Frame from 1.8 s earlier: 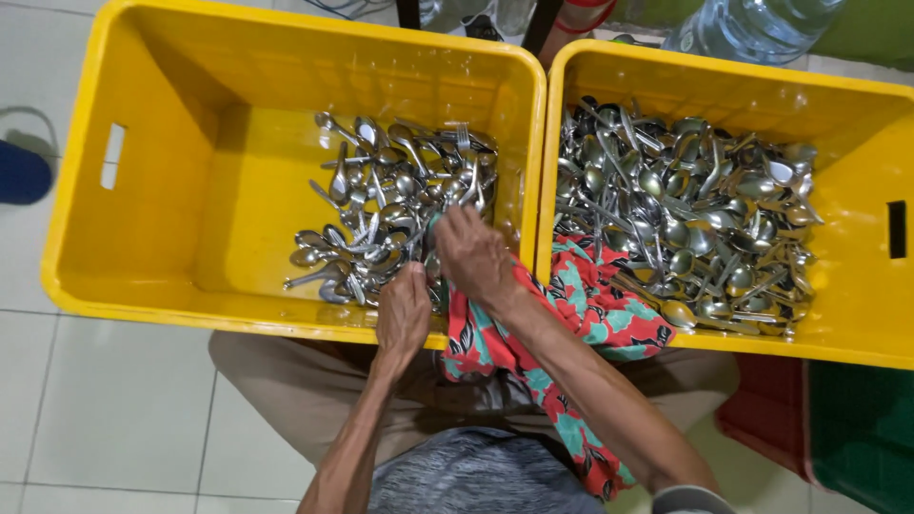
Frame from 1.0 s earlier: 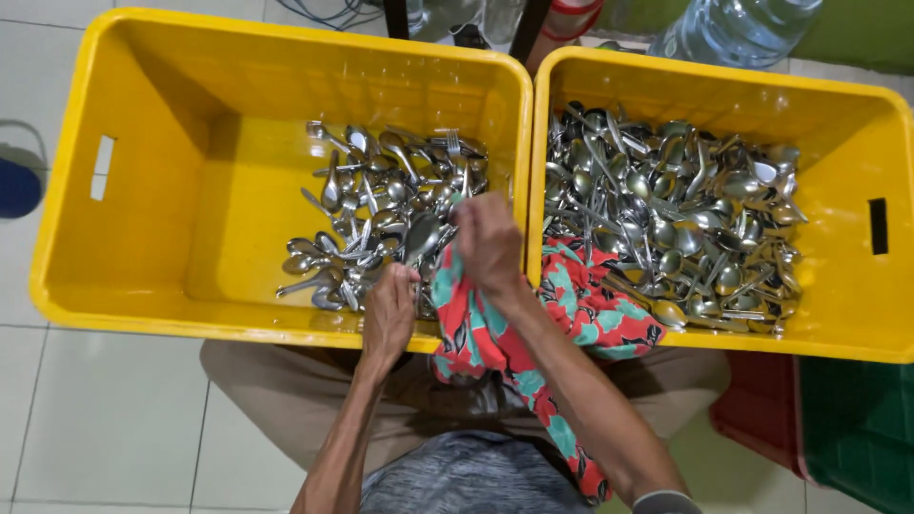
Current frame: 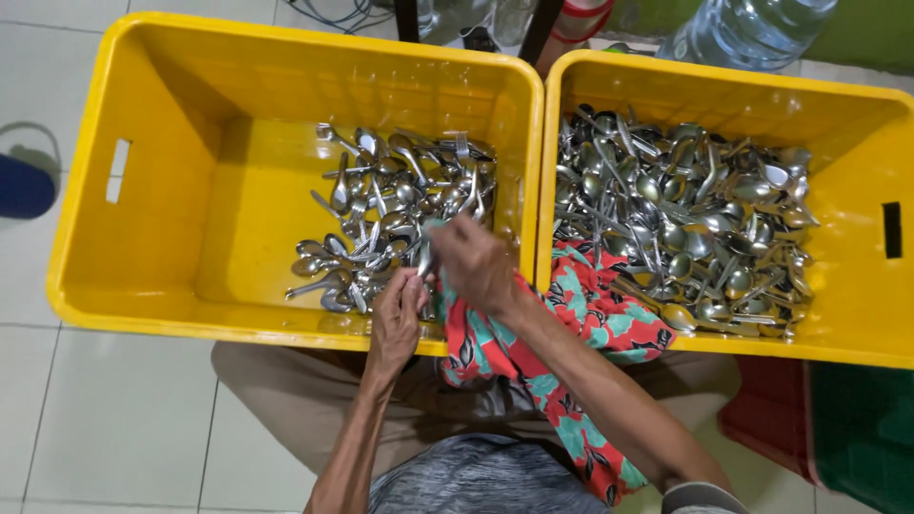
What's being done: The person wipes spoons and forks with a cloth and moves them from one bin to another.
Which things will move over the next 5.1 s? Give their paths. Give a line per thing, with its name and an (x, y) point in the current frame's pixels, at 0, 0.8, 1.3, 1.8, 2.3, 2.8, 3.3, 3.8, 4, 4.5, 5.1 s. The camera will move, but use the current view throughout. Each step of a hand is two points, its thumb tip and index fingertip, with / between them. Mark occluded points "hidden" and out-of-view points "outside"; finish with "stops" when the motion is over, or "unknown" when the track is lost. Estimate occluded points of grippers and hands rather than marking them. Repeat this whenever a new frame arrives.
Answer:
red floral cloth: (564, 324) (562, 323) (567, 321) (557, 320) (577, 323) (568, 317) (571, 326) (561, 324) (565, 324) (544, 332) (575, 324)
steel spoon: (424, 257) (424, 267) (414, 266) (430, 251) (435, 262) (418, 275) (425, 271) (416, 276) (417, 276) (407, 281) (411, 245)
left hand: (418, 278)/(431, 283) (416, 286)/(426, 290) (407, 281)/(419, 290) (394, 265)/(383, 251) (413, 257)/(436, 258) (402, 272)/(420, 275) (406, 299)/(401, 237) (430, 297)/(398, 246) (422, 289)/(409, 236) (409, 296)/(405, 268) (391, 242)/(398, 217)
right hand: (443, 237)/(429, 226) (437, 252)/(424, 244) (435, 254)/(415, 245) (452, 231)/(444, 231) (442, 257)/(447, 253) (434, 262)/(431, 256) (449, 249)/(446, 240) (442, 242)/(437, 236) (434, 268)/(422, 261) (428, 253)/(425, 254) (414, 298)/(410, 279)

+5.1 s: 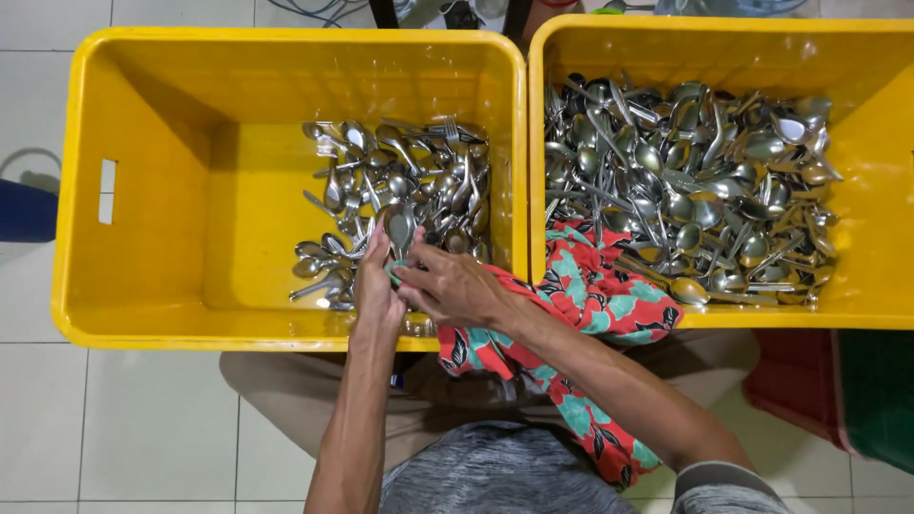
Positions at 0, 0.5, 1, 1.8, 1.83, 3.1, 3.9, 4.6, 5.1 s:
red floral cloth: (568, 311) (554, 313) (553, 316) (559, 314) (559, 312) (564, 297) (570, 304) (548, 319) (532, 275)
steel spoon: (400, 240) (418, 264) (415, 253) (412, 262) (413, 259) hidden hidden (674, 201) (674, 201)
left hand: (382, 238)/(388, 212) (396, 234)/(420, 215) (400, 240)/(409, 238) (388, 234)/(430, 253) (389, 233)/(427, 241) (422, 58)/(457, 28) (465, 179)/(456, 174) (336, 230)/(336, 215) (318, 228)/(319, 230)
right hand: (404, 294)/(398, 275) (418, 248)/(418, 241) (427, 234)/(425, 225) (436, 228)/(427, 211) (433, 230)/(423, 214) (427, 264)/(432, 271) (439, 243)/(440, 245) (449, 265)/(444, 254) (504, 77)/(521, 93)

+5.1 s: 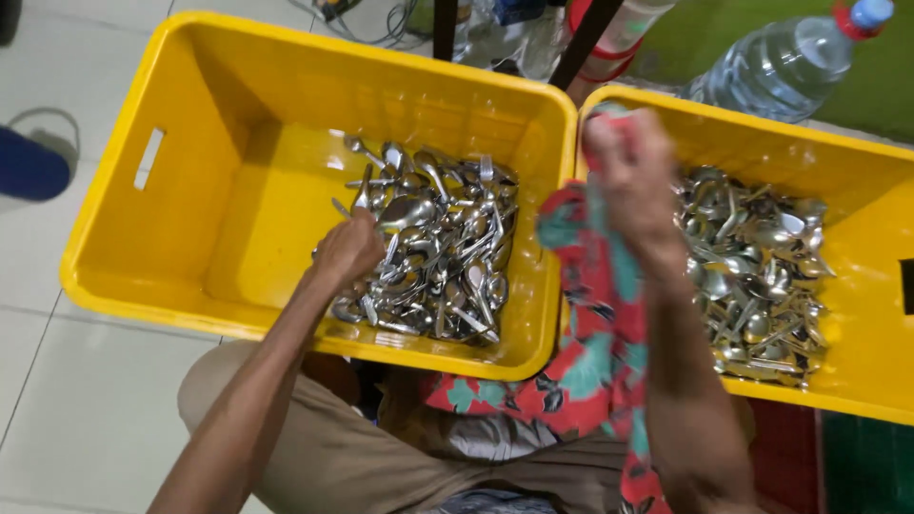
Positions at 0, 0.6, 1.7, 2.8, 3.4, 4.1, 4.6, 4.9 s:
red floral cloth: (593, 307) (610, 295) (611, 293) (606, 296) (608, 298) (615, 295) (612, 286) (612, 283)
steel soup spoon: (403, 216) (352, 242) (461, 219) (468, 225) (460, 237) (453, 204) (463, 231) (466, 217)
left hand: (371, 234)/(368, 236) (339, 257)/(333, 255) (444, 239)/(448, 257) (454, 233)/(456, 254) (434, 244)/(436, 258) (443, 227)/(447, 228) (454, 236)/(463, 243) (460, 231)/(456, 222)
right hand: (602, 123)/(609, 140) (503, 206)/(505, 193) (486, 215)/(489, 205) (485, 220)/(489, 220) (485, 222)/(486, 222) (488, 217)/(487, 209) (478, 218)/(478, 210) (503, 192)/(501, 183)

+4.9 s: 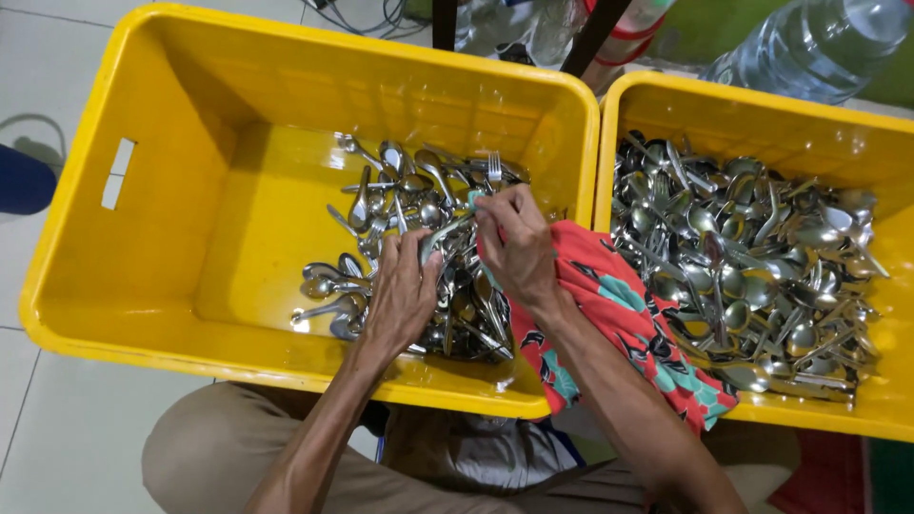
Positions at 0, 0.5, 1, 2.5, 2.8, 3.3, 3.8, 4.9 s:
red floral cloth: (607, 314) (608, 315) (578, 319) (605, 349) (608, 355) (604, 339) (589, 387) (605, 380)
steel soup spoon: (440, 238) (441, 247) (440, 259) (461, 258) (486, 263) (529, 273) (573, 283) (496, 306)
left hand: (434, 253)/(430, 241) (431, 271)/(434, 248) (438, 267)/(442, 245) (503, 309)/(502, 294) (491, 283)/(496, 278) (496, 299)/(495, 290) (552, 332)/(556, 342) (524, 337)/(500, 269)
right hand: (480, 211)/(478, 200) (466, 217)/(465, 213) (530, 188)/(528, 190) (529, 314)/(541, 325) (531, 335)/(538, 347) (545, 336)/(550, 342) (591, 247)/(588, 255) (504, 271)/(508, 285)

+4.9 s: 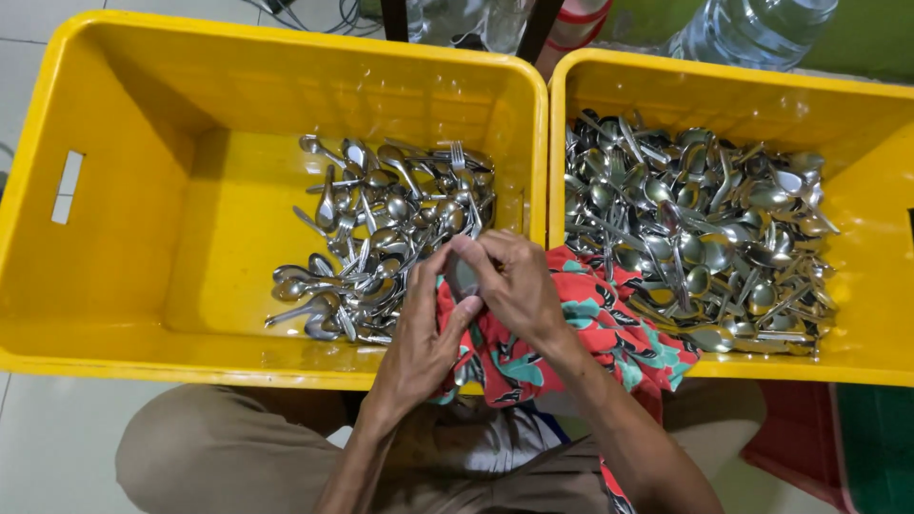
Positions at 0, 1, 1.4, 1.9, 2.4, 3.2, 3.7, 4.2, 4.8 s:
red floral cloth: (564, 336) (640, 317) (571, 317) (564, 337) (603, 325) (638, 435) (620, 443) (676, 402) (596, 419)
steel soup spoon: (463, 283) (411, 285) (495, 214) (641, 91) (672, 159) (715, 251) stops
left hand: (482, 302)/(452, 238) (403, 269)/(433, 237) (441, 283)/(446, 245) (621, 118)/(583, 9) (494, 295)/(512, 285) (277, 505)/(287, 486) (146, 485)/(158, 463) (425, 413)/(417, 376) (397, 498)/(393, 482)
right hand: (459, 241)/(467, 257) (707, 286)/(702, 291) (479, 337)/(498, 277) (607, 339)/(594, 294) (680, 260)/(704, 251) (821, 482)/(761, 436) (798, 459)/(785, 424) (897, 401)/(854, 362) (519, 410)/(520, 428)

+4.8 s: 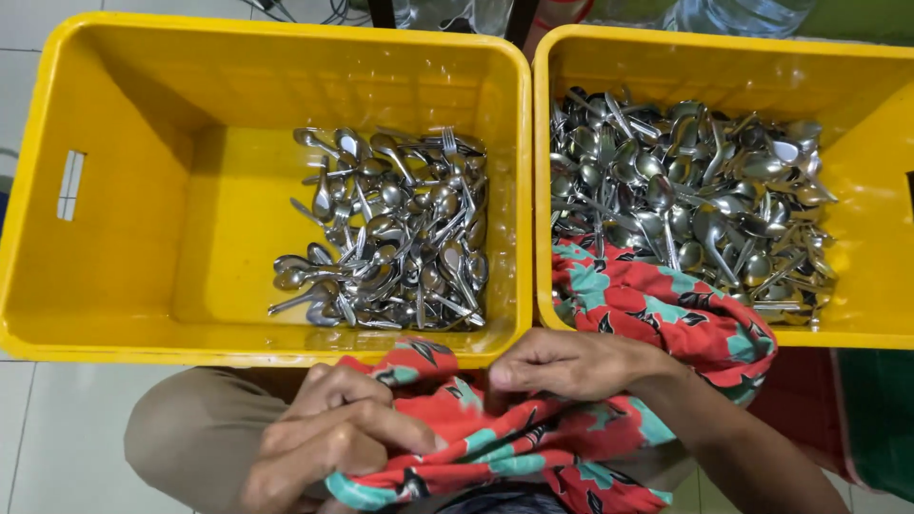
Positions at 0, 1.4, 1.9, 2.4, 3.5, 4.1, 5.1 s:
red floral cloth: (571, 400) (663, 349) (595, 303) (593, 294) (596, 307) (594, 292) (591, 310)
round steel ladle: hidden hidden hidden hidden hidden (287, 220) (372, 192)
left hand: (367, 475)/(369, 463) (602, 403)/(587, 319) (384, 258)/(385, 251) (378, 271)/(362, 268) (306, 202)/(290, 204) (273, 252)/(264, 246) (336, 236)/(350, 255)
right hand: (501, 393)/(503, 412) (591, 200)/(581, 167) (475, 139)/(472, 159) (452, 142)/(453, 144) (451, 161)/(456, 160) (451, 159)/(455, 159) (436, 151)/(435, 138)

